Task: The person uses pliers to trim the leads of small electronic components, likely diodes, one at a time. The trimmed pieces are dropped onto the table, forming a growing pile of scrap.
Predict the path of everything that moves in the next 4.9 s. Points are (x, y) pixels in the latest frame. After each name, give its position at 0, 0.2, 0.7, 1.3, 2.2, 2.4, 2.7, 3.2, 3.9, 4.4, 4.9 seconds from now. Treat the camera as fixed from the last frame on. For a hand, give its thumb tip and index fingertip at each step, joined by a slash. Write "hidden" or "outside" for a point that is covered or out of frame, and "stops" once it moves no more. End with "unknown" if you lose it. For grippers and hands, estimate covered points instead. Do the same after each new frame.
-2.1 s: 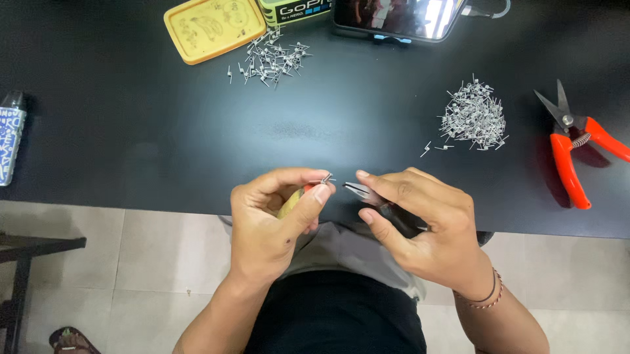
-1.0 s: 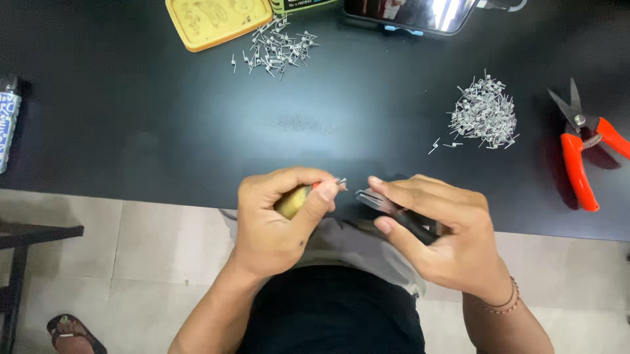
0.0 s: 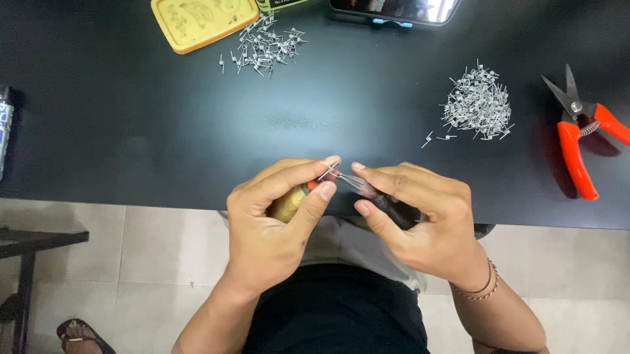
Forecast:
black-handled pliers: (378, 198) (377, 194) (380, 193) (386, 197) (388, 200) (389, 201) (391, 200) (419, 205) (456, 159) (462, 176) (433, 193)
wooden-handled rod tool: (294, 199) (303, 191) (302, 183) (301, 193) (303, 198) (319, 206) (307, 200) (302, 190) (294, 176) (344, 228) (320, 201)
small wire coil: (332, 169) (332, 158) (328, 155) (337, 167) (343, 173) (346, 176) (347, 174) (342, 171) hidden hidden hidden
small wire coil: (428, 139) (428, 139) (428, 139) (428, 139) (428, 139) (428, 139) (428, 139) (428, 139) (415, 158) (404, 172) (366, 173)
left hand: (329, 185)/(332, 167) (322, 165)/(326, 152) (318, 162)/(318, 156) (333, 184)/(323, 155) (334, 188)/(340, 173) (329, 185)/(342, 180) (338, 183)/(347, 171) (333, 179)/(341, 174) (322, 159)/(307, 123) (383, 210)/(398, 179) (357, 184)/(365, 171)
right hand: (355, 202)/(356, 170) (360, 200)/(357, 169) (365, 201)/(358, 172) (370, 204)/(363, 176) (371, 207)/(364, 182) (371, 207)/(364, 182) (375, 207)/(367, 180) (395, 214)/(390, 182) (445, 150)/(441, 141) (407, 182)/(419, 180) (385, 204)/(407, 175)

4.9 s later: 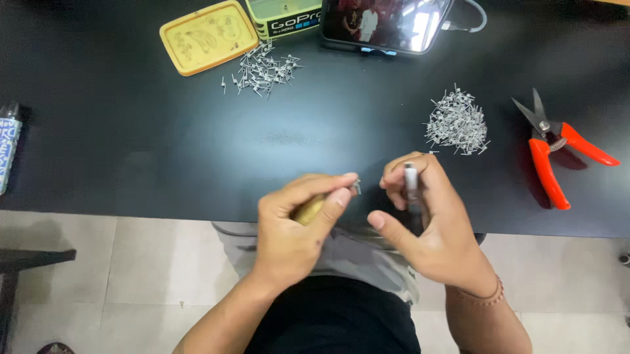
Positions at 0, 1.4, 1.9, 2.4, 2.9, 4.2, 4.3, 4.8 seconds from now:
black-handled pliers: (414, 202) (387, 216) (381, 210) (376, 205) (379, 200) (389, 200) (389, 201) (392, 206)
wooden-handled rod tool: (312, 209) (295, 208) (289, 205) (297, 205) (306, 190) (322, 203) (323, 205) (327, 213)
small wire coil: (355, 185) (337, 193) (324, 175) (332, 179) (332, 164) (349, 174) (349, 175) (348, 182)
left hand: (346, 193)/(353, 182) (326, 196)/(332, 198) (317, 188)/(326, 170) (329, 193)/(332, 177) (326, 174)/(321, 166) (346, 181)/(345, 177) (343, 181)/(345, 173) (336, 190)/(348, 184)
right hand: (372, 212)/(391, 185) (366, 222)/(363, 189) (359, 214)/(359, 184) (355, 208)/(355, 180) (363, 209)/(360, 180) (371, 203)/(369, 180) stops

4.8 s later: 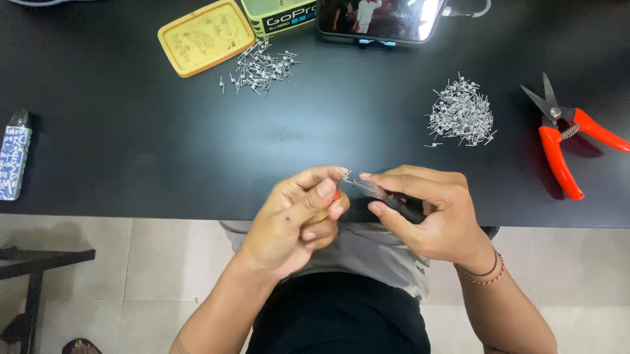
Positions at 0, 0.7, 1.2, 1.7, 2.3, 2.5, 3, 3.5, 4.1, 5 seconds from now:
black-handled pliers: (390, 200) (411, 220) (414, 221) (475, 155) (453, 181) (438, 184) (385, 197) (375, 201) (372, 202) (369, 196)
wooden-handled rod tool: (323, 208) (305, 221) (300, 292) (255, 172) (333, 232) (329, 235) (296, 203) (292, 202) (291, 201) (287, 196)
small wire coil: (346, 177) (337, 239) (326, 310) hidden hidden hidden hidden hidden hidden hidden
small wire coil: (433, 145) (433, 145) (433, 145) (433, 145) (401, 176) (389, 188) (339, 176) (330, 178) (334, 178) (318, 167)
left hand: (331, 185)/(344, 179) (325, 221)/(320, 198) (336, 305)/(329, 295) (279, 153)/(245, 108) (366, 217)/(379, 188) (368, 216)/(377, 194) (324, 186)/(335, 173) (321, 188)/(325, 179) (319, 179)/(313, 197) (316, 185)/(315, 168)
right hand: (370, 202)/(366, 179) (387, 226)/(382, 193) (387, 226)/(388, 196) (463, 150)/(467, 156) (407, 182)/(415, 186) (381, 201)/(398, 194) (373, 210)/(363, 190) (352, 207)/(350, 176) (357, 212)/(350, 181) (349, 203)/(346, 172)

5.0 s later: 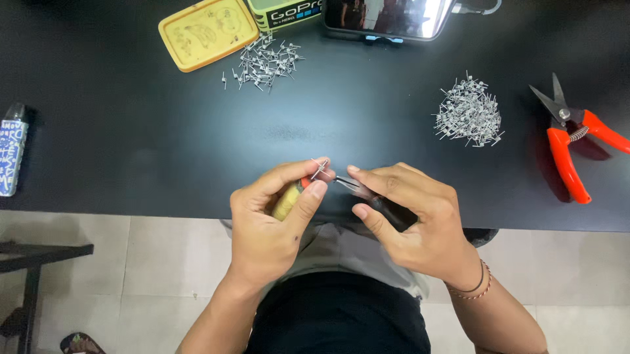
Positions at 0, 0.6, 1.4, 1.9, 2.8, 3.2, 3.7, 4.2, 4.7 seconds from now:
black-handled pliers: (375, 199) (380, 195) (385, 197) (393, 198) (398, 195) (398, 198) (399, 199) (423, 211) (415, 294)
wooden-handled rod tool: (290, 198) (300, 197) (300, 186) (307, 190) (321, 197) (315, 199) (317, 202) (315, 230) (325, 299)
small wire coil: (321, 167) (329, 159) (331, 160) (348, 170) (350, 168) (352, 173) (357, 177) (342, 249) (352, 330)
left hand: (320, 186)/(320, 169) (319, 169)/(323, 158) (328, 175)/(328, 158) (339, 175)/(339, 168) (356, 184)/(343, 162) (343, 186)/(350, 174) (346, 184)/(354, 175) (330, 236)/(324, 210) (350, 322)/(343, 287)
right hand: (354, 205)/(351, 174) (364, 203)/(359, 171) (369, 205)/(363, 174) (379, 208)/(371, 179) (383, 204)/(375, 177) (384, 205)/(372, 180) (386, 208)/(375, 183) (406, 220)/(400, 187) (408, 306)/(395, 276)

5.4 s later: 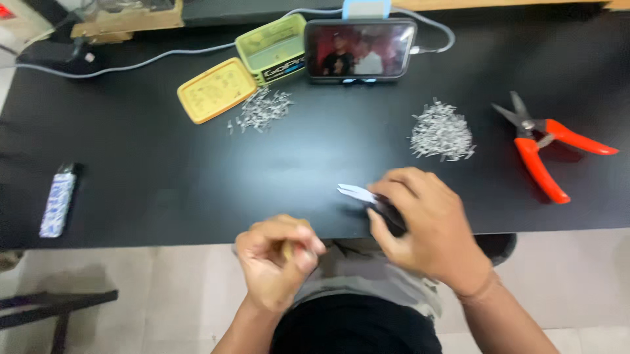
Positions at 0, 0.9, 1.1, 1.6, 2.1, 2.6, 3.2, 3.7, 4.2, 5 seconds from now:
black-handled pliers: (381, 205) (378, 189) (378, 189) (378, 189) (378, 189) (378, 189) (378, 189) (403, 184) (442, 183) (416, 208)
wooden-handled rod tool: (290, 251) (314, 204) (313, 207) (288, 190) (269, 176) (254, 166) (245, 191) (252, 195) (251, 195) (316, 250)
orange-handled snips: (539, 139) (497, 199) (356, 211) (330, 214) (337, 213) (426, 226) (542, 153) (552, 160) stops
small wire coil: hidden (304, 158) (304, 164) (307, 175) (311, 175) hidden hidden hidden hidden hidden
small wire coil: hidden hidden hidden hidden hidden hidden hidden hidden (391, 165) (363, 216)
left hand: (312, 248)/(311, 239) (301, 176)/(302, 162) (302, 180)/(301, 169) (305, 189)/(305, 177) (309, 189)/(310, 177) (266, 152)/(224, 111) (269, 185)/(261, 170) (271, 187)/(267, 172) (271, 187)/(267, 171) (349, 242)/(358, 218)
right hand: (373, 209)/(372, 192) (501, 225)/(469, 175) (357, 237)/(336, 208) (321, 240)/(316, 216) (325, 236)/(317, 208) (423, 249)/(397, 214) (516, 159)/(565, 134) (404, 204)/(396, 165) (436, 185)/(420, 171) (366, 215)/(379, 215)

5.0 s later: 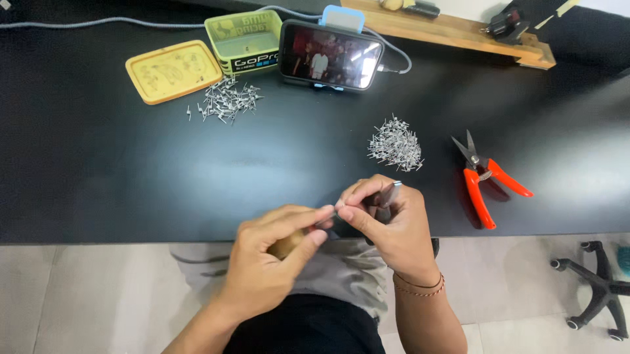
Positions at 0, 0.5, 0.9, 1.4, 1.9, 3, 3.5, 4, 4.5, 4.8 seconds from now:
black-handled pliers: (384, 205) (378, 215) (360, 200) (335, 212) (334, 211) (336, 208) (332, 207) (335, 208) (340, 211) (345, 211)
wooden-handled rod tool: (289, 242) (297, 232) (266, 212) (260, 214) (261, 207) (261, 208) (267, 204) (272, 198) (282, 215) hidden
small wire coil: (337, 209) (333, 214) (299, 187) (295, 188) (296, 186) (291, 180) (293, 175) (294, 176) (298, 187) (307, 182)
left hand: (323, 234)/(333, 210) (329, 228)/(335, 207) (294, 194)/(299, 189) (286, 196)/(293, 192) (291, 189)/(290, 205) (292, 197)/(293, 179) (285, 185)/(288, 170) (283, 180)/(288, 174) (291, 197)/(299, 190) (299, 189)/(300, 181)
right hand: (339, 209)/(351, 209) (331, 222)/(342, 216) (341, 216)/(345, 185) (316, 216)/(313, 193) (319, 217)/(314, 196) (315, 211)/(313, 193) (320, 212)/(315, 198) (324, 213)/(319, 200) (330, 214)/(321, 203) (334, 213)/(328, 204)

